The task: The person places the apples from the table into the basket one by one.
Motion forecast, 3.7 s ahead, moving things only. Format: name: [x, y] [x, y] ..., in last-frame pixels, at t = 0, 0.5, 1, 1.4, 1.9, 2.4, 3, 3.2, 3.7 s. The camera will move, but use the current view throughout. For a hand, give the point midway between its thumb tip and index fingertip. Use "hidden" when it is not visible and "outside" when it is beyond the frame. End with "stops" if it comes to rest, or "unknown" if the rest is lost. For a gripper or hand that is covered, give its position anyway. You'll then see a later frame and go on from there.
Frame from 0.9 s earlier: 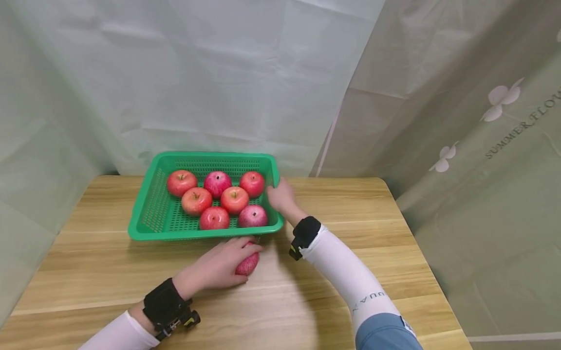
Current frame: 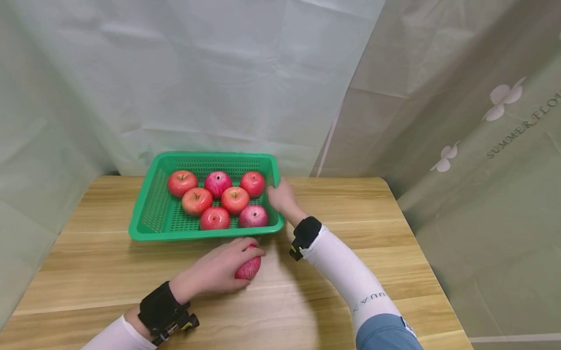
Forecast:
pinkish-red streaked apple: [246, 264] [242, 266] [223, 251] [186, 222] [172, 212] [173, 212] [179, 211] [180, 213] hidden
left hand: [247, 269] [245, 273] [224, 256] [191, 224] [173, 211] [172, 212] [178, 211] [177, 211] unknown

